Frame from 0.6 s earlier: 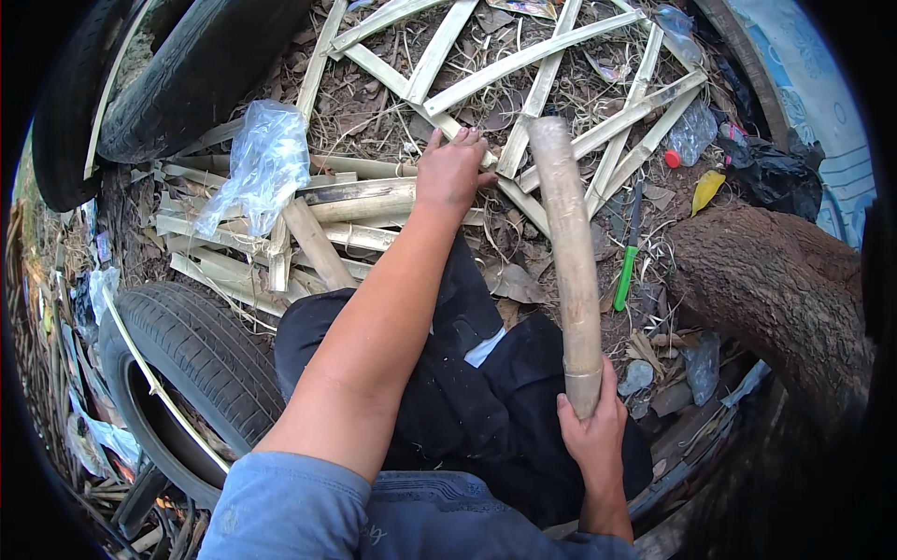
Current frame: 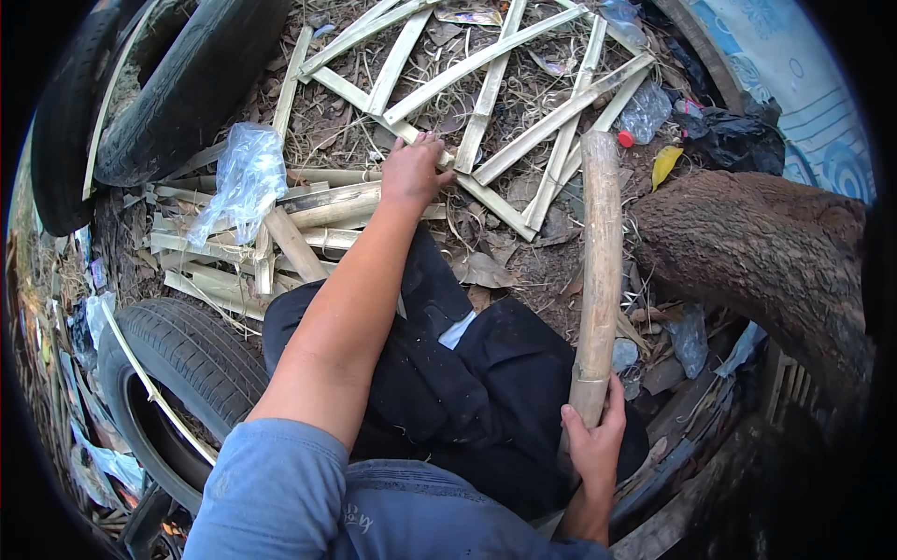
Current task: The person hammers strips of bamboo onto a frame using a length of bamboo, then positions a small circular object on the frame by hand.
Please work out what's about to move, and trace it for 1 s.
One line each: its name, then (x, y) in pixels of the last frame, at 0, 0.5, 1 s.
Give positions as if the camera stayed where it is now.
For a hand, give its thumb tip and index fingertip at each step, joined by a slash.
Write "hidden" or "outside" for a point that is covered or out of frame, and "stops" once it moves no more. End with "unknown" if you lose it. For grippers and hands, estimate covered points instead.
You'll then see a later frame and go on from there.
thick bamboo stick: (600, 287) (664, 294) (604, 284)
left hand: (450, 175)/(438, 145) (421, 241)/(404, 155) (331, 354)/(309, 310)
right hand: (567, 407)/(606, 368) (662, 389)/(691, 359) (608, 360)/(630, 333)

